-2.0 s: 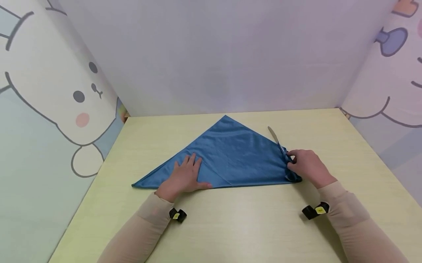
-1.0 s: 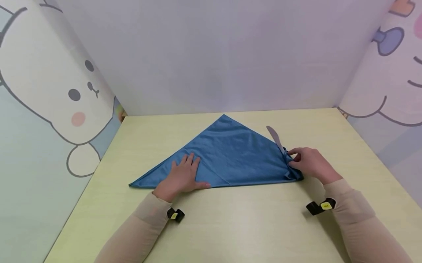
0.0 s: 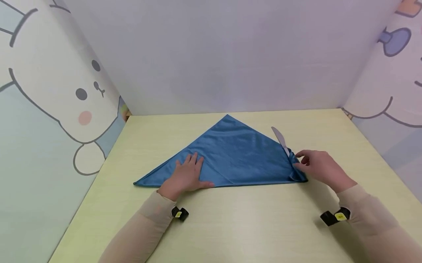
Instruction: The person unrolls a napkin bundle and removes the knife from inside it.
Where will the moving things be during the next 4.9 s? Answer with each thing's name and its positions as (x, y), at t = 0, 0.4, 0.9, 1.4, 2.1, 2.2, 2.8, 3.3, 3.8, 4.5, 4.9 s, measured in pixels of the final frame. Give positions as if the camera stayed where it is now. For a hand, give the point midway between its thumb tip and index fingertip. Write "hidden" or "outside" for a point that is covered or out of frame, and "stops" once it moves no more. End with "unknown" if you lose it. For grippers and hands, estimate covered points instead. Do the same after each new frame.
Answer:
right hand: (298, 163) (295, 167) (296, 166) (297, 166) (301, 165) (301, 165) (302, 165) (307, 166) stops

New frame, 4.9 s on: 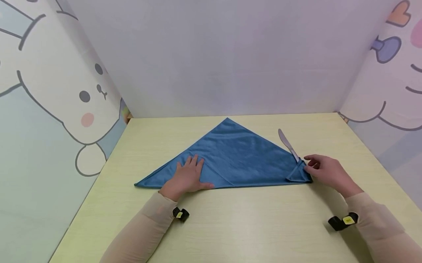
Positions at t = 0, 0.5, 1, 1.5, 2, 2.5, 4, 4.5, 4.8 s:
right hand: (307, 165) (296, 174) (291, 179) (292, 178) (293, 171) (304, 164) (334, 169) (332, 174) (333, 175)

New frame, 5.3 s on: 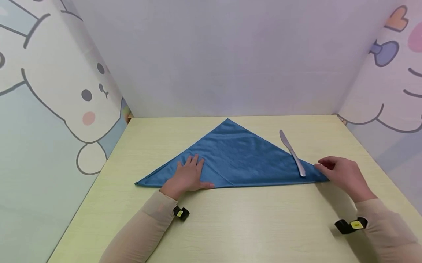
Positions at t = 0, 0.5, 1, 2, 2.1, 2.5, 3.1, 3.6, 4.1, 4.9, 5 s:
silver table knife: (293, 153) (293, 153) (292, 152) (292, 151) (292, 151) (292, 150) (293, 147) (302, 140) (303, 140) (300, 139) (300, 139)
right hand: (320, 166) (302, 165) (300, 168) (301, 164) (302, 164) (303, 161) (306, 156) (313, 148) (313, 147) (310, 149) (310, 149)

